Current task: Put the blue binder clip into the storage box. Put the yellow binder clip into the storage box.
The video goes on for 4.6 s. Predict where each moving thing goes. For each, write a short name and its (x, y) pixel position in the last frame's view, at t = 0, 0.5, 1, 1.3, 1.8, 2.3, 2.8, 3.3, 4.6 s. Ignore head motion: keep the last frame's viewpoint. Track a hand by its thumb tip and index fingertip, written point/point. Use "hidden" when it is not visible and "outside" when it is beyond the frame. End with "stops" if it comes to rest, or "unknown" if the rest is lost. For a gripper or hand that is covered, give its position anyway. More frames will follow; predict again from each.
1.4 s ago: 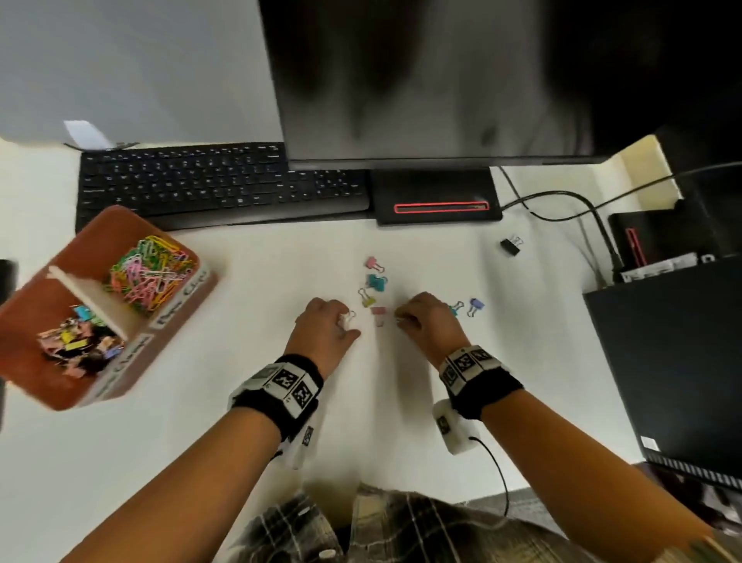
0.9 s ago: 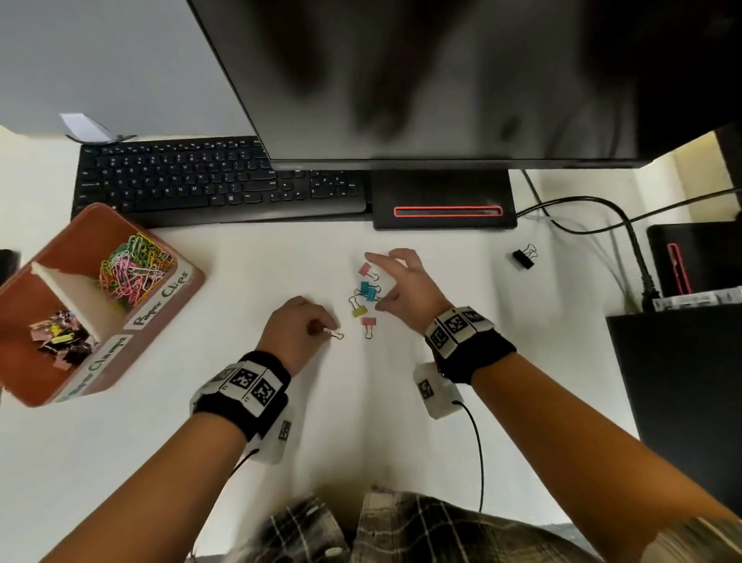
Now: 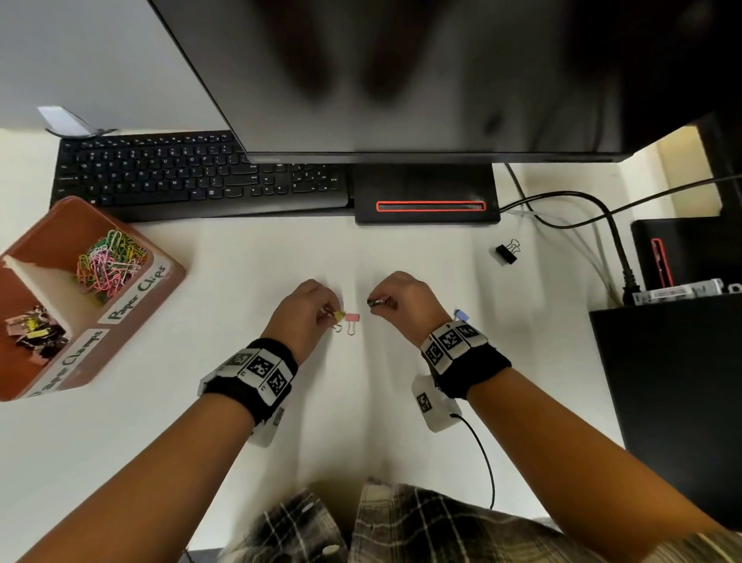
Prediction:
yellow binder clip: (339, 315) (309, 308) (318, 295) (319, 315) (293, 324) (293, 324) (293, 324) (293, 324) (261, 323)
teal binder clip: (329, 292) (316, 294) (309, 306) (305, 313) (258, 339) hidden hidden hidden hidden
teal binder clip: (374, 302) (353, 327) (365, 317) (338, 331) (294, 349) outside hidden hidden hidden
black binder clip: (507, 253) (507, 253) (507, 253) (507, 253) (507, 253) (507, 253) (507, 253) (507, 253) (478, 262)
left hand: (331, 321)/(335, 314) (309, 320)/(310, 304) (315, 304)/(316, 295) (304, 320)/(297, 315) (252, 341)/(255, 341) outside (237, 358)/(237, 325) (266, 352)/(274, 333) (279, 330)/(273, 325)
right hand: (374, 309)/(371, 302) (356, 332)/(354, 328) (369, 325)/(371, 319) (345, 335)/(339, 315) (299, 352)/(302, 343) outside (308, 325)/(313, 293) (418, 333)/(427, 309) (477, 272)/(473, 262)

